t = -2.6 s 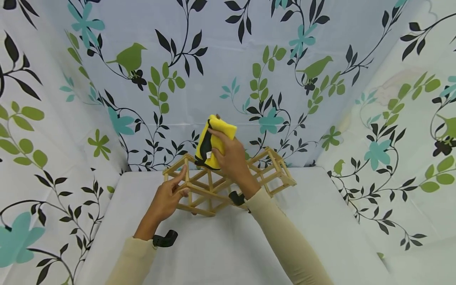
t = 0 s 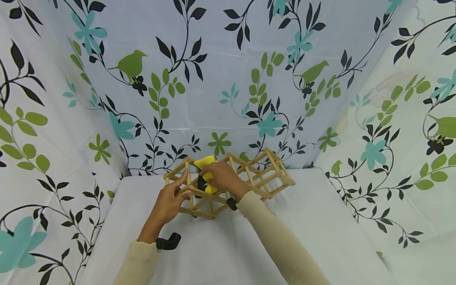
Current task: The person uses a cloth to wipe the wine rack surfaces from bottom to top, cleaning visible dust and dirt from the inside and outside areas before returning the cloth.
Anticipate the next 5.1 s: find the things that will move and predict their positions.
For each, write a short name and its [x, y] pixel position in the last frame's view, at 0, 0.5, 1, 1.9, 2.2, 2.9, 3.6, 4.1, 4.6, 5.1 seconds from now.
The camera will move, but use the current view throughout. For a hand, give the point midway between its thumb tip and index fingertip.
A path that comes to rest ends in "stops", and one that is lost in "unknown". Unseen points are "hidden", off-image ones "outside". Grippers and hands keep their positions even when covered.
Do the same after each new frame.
yellow cloth with black trim: [205, 173] [226, 171] [215, 177] [195, 166] [199, 155] [202, 162] [163, 169] [169, 169] [165, 154] [162, 182]
left hand: [186, 180] [187, 179] [186, 180] [187, 186] [187, 185] [168, 194] [165, 201] [165, 201] [165, 201] [164, 205]
right hand: [200, 174] [217, 173] [206, 179] [190, 166] [192, 158] [193, 159] [159, 168] [163, 167] [162, 157] [162, 181]

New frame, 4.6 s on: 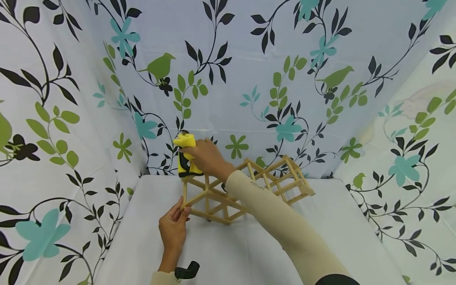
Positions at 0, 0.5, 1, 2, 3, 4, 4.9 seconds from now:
yellow cloth with black trim: [186, 154] [181, 181] [179, 184] [211, 160] [190, 196] [309, 171] [307, 196]
left hand: [183, 201] [182, 205] [183, 205] [185, 204] [183, 207] [193, 193] [208, 169]
right hand: [182, 157] [181, 181] [180, 185] [206, 165] [189, 195] [300, 164] [304, 192]

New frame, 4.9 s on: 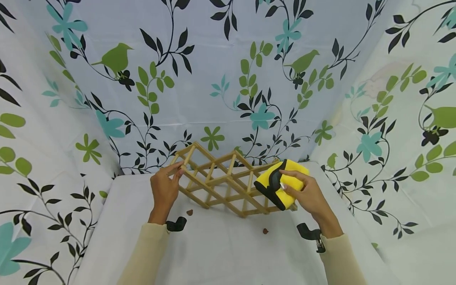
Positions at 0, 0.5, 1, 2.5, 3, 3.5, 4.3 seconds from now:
yellow cloth with black trim: [280, 183] [287, 164] [287, 181] [255, 165] [273, 158] [282, 153] [305, 178]
wooden lattice wine rack: [229, 183] [232, 183] [240, 189] [239, 200] [235, 197] [232, 191] [232, 184]
left hand: [181, 165] [219, 177] [221, 174] [221, 206] [206, 192] [224, 209] [188, 179]
right hand: [278, 179] [285, 157] [285, 175] [251, 162] [270, 155] [280, 147] [301, 172]

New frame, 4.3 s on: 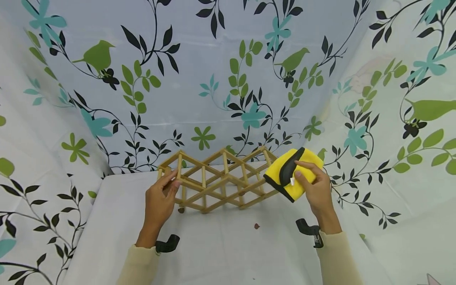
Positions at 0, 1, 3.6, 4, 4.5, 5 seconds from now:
yellow cloth with black trim: [292, 173] [293, 187] [236, 194] [242, 200] [211, 208] [213, 204]
right hand: [288, 167] [287, 180] [237, 188] [239, 193] [209, 198] [206, 202]

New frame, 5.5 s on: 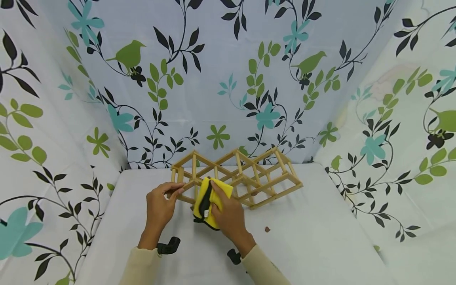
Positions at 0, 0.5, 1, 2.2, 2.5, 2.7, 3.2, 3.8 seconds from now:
yellow cloth with black trim: [211, 203] [219, 208] [189, 206] [198, 223] [224, 206] [209, 221] [206, 216] [220, 226]
left hand: [180, 185] [182, 183] [197, 167] [196, 167] [196, 169] [197, 174] stops
right hand: [208, 192] [214, 201] [182, 203] [190, 218] [216, 206] [207, 213] [202, 214] [211, 217]

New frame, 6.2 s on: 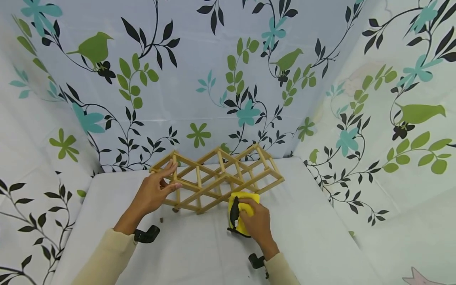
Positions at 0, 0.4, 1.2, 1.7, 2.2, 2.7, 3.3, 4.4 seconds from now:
yellow cloth with black trim: [242, 212] [255, 209] [271, 203] [270, 203] [251, 212] [231, 220] [228, 214] [197, 228]
right hand: [240, 203] [251, 198] [269, 196] [264, 200] unknown

